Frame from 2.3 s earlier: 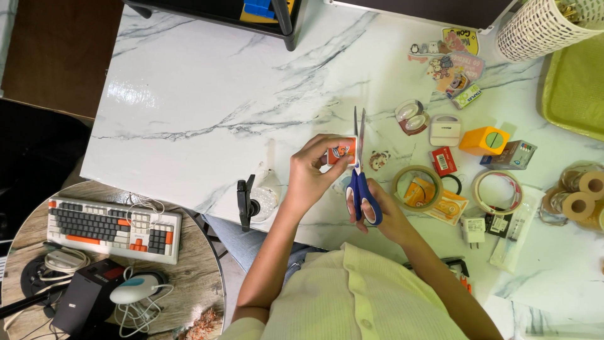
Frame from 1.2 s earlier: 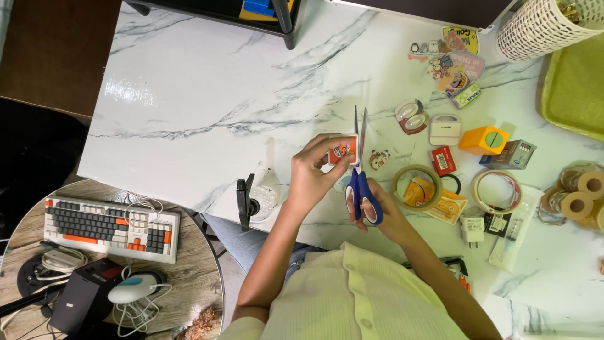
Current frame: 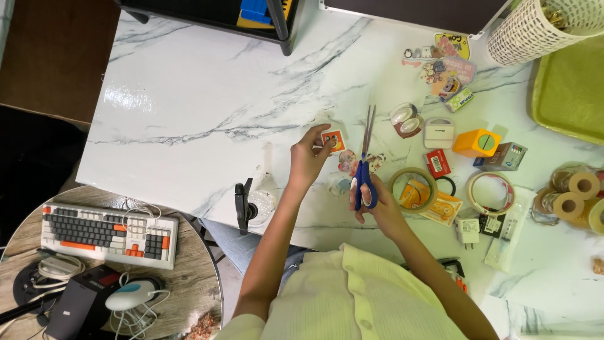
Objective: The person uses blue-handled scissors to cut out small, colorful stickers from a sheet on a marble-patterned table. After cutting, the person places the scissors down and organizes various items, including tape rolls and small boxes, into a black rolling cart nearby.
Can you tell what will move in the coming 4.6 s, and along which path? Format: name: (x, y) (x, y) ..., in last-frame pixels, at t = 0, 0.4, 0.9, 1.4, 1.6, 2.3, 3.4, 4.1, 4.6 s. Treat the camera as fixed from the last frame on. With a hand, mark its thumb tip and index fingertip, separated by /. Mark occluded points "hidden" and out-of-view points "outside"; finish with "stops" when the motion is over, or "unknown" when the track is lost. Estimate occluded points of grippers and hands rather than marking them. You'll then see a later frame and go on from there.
blue-handled scissors: (363, 161) (367, 165) (374, 163) (373, 164) (370, 166) (364, 167) (341, 180) (349, 174) (349, 174)
orange square sticker: (333, 141) (329, 121) stops
round pink sticker: (346, 160) (346, 160) (349, 165) (343, 170) (344, 172) (346, 159) (331, 140) (341, 148) (342, 150)
left hand: (331, 142)/(328, 125) (334, 155)/(331, 137) (347, 178)/(354, 145) (351, 180)/(343, 160) (350, 179)/(345, 160) (337, 162)/(336, 157) (325, 148)/(311, 138) (340, 159)/(336, 144) (342, 162)/(336, 148)
right hand: (365, 186)/(355, 185) (357, 188)/(355, 183) (359, 188)/(358, 183) (358, 187)/(357, 183) (355, 190)/(355, 184) (353, 193)/(355, 189) (341, 210)/(332, 201) (347, 204)/(338, 196) (349, 203)/(338, 197)

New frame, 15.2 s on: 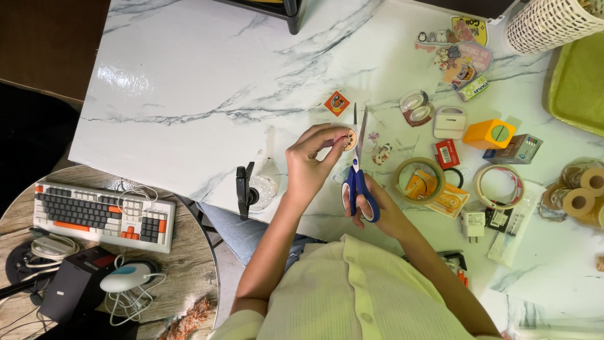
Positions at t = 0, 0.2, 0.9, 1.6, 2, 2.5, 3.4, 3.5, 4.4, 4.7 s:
left hand: (343, 139)/(346, 128) (344, 140)/(347, 129) (342, 139)/(345, 128) (341, 136)/(344, 126) (338, 135)/(341, 126) (341, 138)/(345, 131) (338, 134)/(334, 122) (341, 137)/(339, 125) (336, 134)/(336, 121) (342, 138)/(345, 129)

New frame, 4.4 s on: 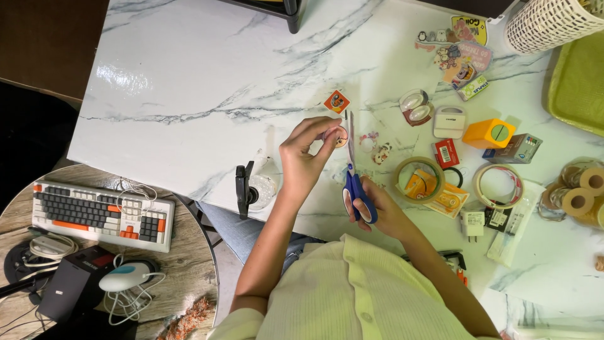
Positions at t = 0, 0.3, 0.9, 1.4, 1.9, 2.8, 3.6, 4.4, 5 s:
left hand: (336, 133)/(336, 119) (342, 136)/(345, 127) (343, 138)/(345, 130) (343, 136)/(345, 129) (347, 138)/(346, 130) (344, 136)/(345, 126) (343, 136)/(345, 129) (340, 135)/(341, 126) (346, 139)/(346, 124)
right hand: (356, 200)/(351, 199) (360, 200)/(350, 193) (360, 199)/(346, 187) (361, 199)/(349, 192) (362, 198)/(345, 187) (362, 201)/(348, 190) (361, 201)/(350, 194) stops

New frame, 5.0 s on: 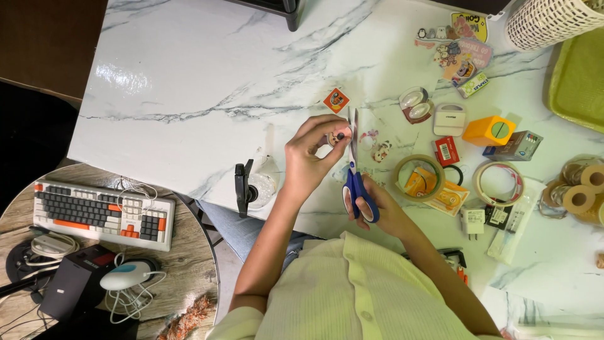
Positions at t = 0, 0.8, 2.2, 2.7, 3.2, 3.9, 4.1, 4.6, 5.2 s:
blue-handled scissors: (353, 166) (355, 165) (356, 163) (354, 164) (355, 163) (357, 162) (358, 160) (361, 154) (380, 144)
round pink sticker: (340, 136) (342, 136) (343, 136) (341, 136) (342, 139) (345, 141) (346, 141) (337, 128) (343, 107)
left hand: (346, 138)/(346, 123) (345, 141)/(345, 124) (344, 141)/(348, 129) (340, 141)/(344, 127) (340, 144)/(346, 129) (342, 146)/(351, 129) (343, 147)/(352, 130) (337, 133)/(342, 119) (350, 157)/(350, 138)
right hand: (360, 200)/(351, 196) (360, 199)/(351, 194) (363, 198)/(351, 190) (361, 199)/(350, 194) (365, 199)/(350, 191) (363, 198)/(349, 188) (364, 196)/(350, 186) (362, 184)/(356, 185) (371, 169)/(369, 169)

